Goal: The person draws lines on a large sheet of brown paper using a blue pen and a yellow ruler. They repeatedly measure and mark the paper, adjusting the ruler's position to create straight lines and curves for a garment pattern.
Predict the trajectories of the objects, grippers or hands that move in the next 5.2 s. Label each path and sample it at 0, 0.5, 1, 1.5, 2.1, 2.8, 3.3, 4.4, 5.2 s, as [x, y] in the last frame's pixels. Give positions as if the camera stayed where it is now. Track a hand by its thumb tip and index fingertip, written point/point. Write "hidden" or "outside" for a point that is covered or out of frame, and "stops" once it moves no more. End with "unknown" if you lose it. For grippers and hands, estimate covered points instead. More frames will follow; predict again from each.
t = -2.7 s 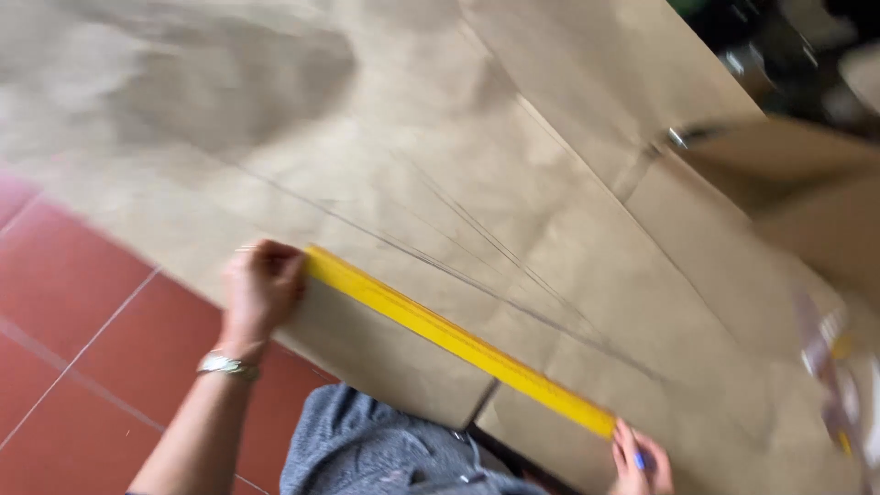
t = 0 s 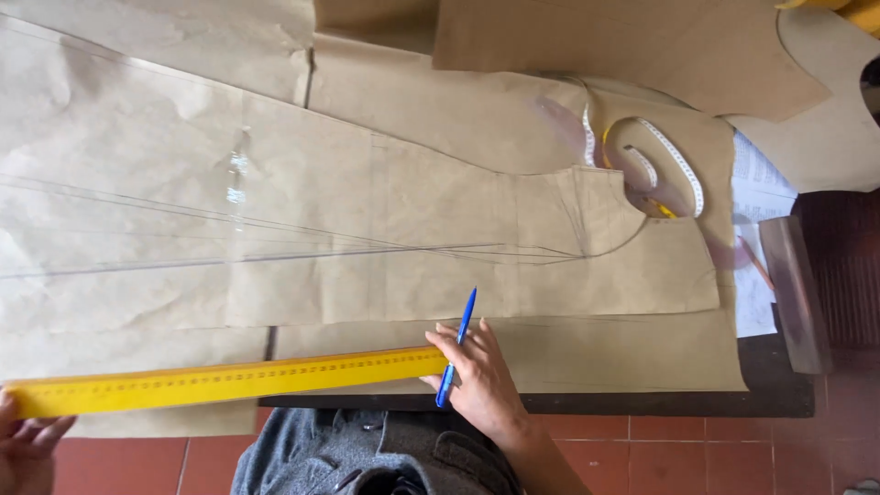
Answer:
yellow ruler: [227, 384] [562, 247] [772, 218] [743, 186] [747, 195] [754, 192] [718, 216] [539, 295] [532, 304]
blue pen: [457, 346] [680, 368] [719, 351] [716, 338] [711, 323] [719, 327] [748, 340] [660, 278] [665, 286]
long brown paper dress pattern with dart lines: [309, 220] [309, 220] [309, 220] [309, 220] [270, 216] [281, 221] [273, 227] [278, 216] [281, 225]
left hand: [12, 404]/[20, 393] [464, 348]/[465, 317] [437, 355]/[440, 325] [364, 347]/[347, 320] [275, 333]/[264, 322] [270, 331]/[255, 326] [273, 322]/[249, 331] [271, 321]/[243, 324] [253, 323]/[224, 327]
right hand: [424, 382]/[430, 333] [644, 370]/[654, 356] [703, 353]/[690, 319] [681, 297]/[689, 287] [690, 301]/[697, 295] [697, 306]/[707, 301] [713, 319]/[719, 319] [625, 301]/[637, 290] [630, 301]/[642, 301]

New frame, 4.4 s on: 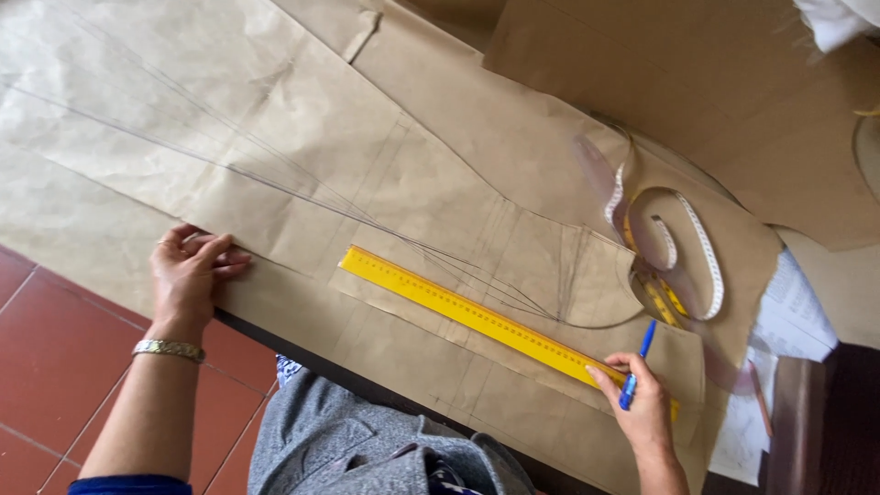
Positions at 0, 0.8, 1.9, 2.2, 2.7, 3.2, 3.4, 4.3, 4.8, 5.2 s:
yellow ruler: [506, 331] [491, 334] [493, 349] [491, 344] [483, 344] [491, 349] [493, 349] [483, 344] [486, 347] [570, 286]
blue pen: [638, 364] [638, 373] [637, 385] [634, 388] [623, 389] [624, 391] [625, 391] [622, 382] [612, 379] [654, 415]
left hand: [229, 236]/[205, 229] [219, 235]/[193, 228] [374, 343]/[381, 311] [378, 337]/[386, 304] [378, 334]/[379, 307] [382, 333]/[390, 303] [382, 333]/[390, 304] [383, 336]/[391, 307] [378, 346]/[394, 324] [267, 276]/[229, 228]
right hand: [591, 373]/[609, 368] [594, 373]/[607, 379] [576, 399]/[604, 378] [578, 397]/[599, 381] [568, 399]/[585, 389] [570, 402]/[590, 389] [571, 401]/[589, 391] [571, 400]/[590, 389] [569, 399]/[581, 384] [620, 407]/[626, 403]

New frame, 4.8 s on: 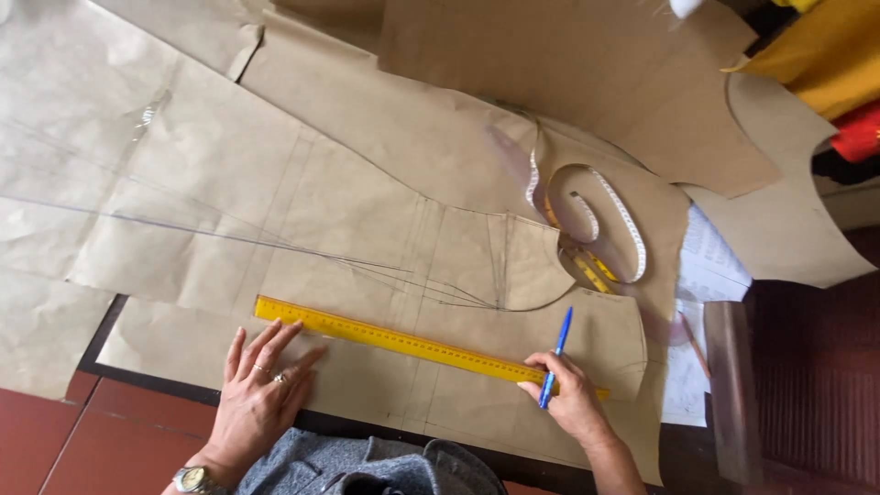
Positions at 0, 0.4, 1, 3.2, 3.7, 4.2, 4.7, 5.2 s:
yellow ruler: [429, 352] [506, 275] [563, 258] [578, 228] [537, 295] [429, 299] [461, 389] [468, 424]
blue pen: [557, 357] [601, 383] [569, 399] [540, 394] [530, 469] [532, 414] [580, 410] [590, 421]
long brown paper dress pattern with dart lines: [204, 206] [204, 206] [207, 193] hidden hidden [96, 79] stops
left hand: [311, 375]/[325, 349] [174, 325]/[117, 281] [32, 265]/[9, 257] unknown
right hand: [521, 385]/[529, 368] [569, 382]/[575, 376] [534, 389]/[546, 391] [509, 357]/[522, 373] [489, 431]/[516, 445] [500, 405]/[505, 418] [539, 415]/[556, 430] [552, 437]/[569, 440]

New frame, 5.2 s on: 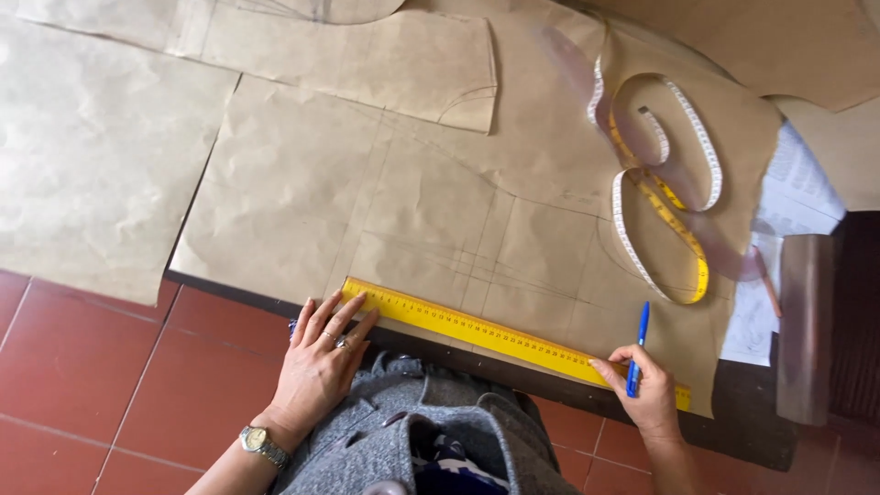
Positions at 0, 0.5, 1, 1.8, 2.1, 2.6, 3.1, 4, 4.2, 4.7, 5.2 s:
yellow ruler: [512, 344] [510, 345] [507, 345] [497, 344] [503, 345] [439, 315] [231, 287] [118, 218] [119, 220] [149, 214] [506, 236]
blue pen: [638, 349] [633, 343] [631, 345] [621, 343] [622, 342] [582, 315] [400, 276] [380, 294] [385, 306] [311, 258] [523, 343]
left hand: [365, 343]/[378, 311] [363, 350]/[378, 321] [363, 349]/[377, 322] [351, 346]/[364, 318] [349, 344]/[365, 318] [231, 292]/[191, 255] outside outside outside outside [107, 88]/[128, 70]
right hand: [596, 364]/[614, 368] [589, 362]/[612, 366] [587, 363]/[611, 368] [576, 361]/[602, 367] [578, 362]/[602, 366] [538, 340]/[550, 338] [356, 327]/[371, 293] [332, 295]/[344, 279] [341, 300]/[352, 288] [273, 280]/[272, 252] [483, 305]/[505, 309]

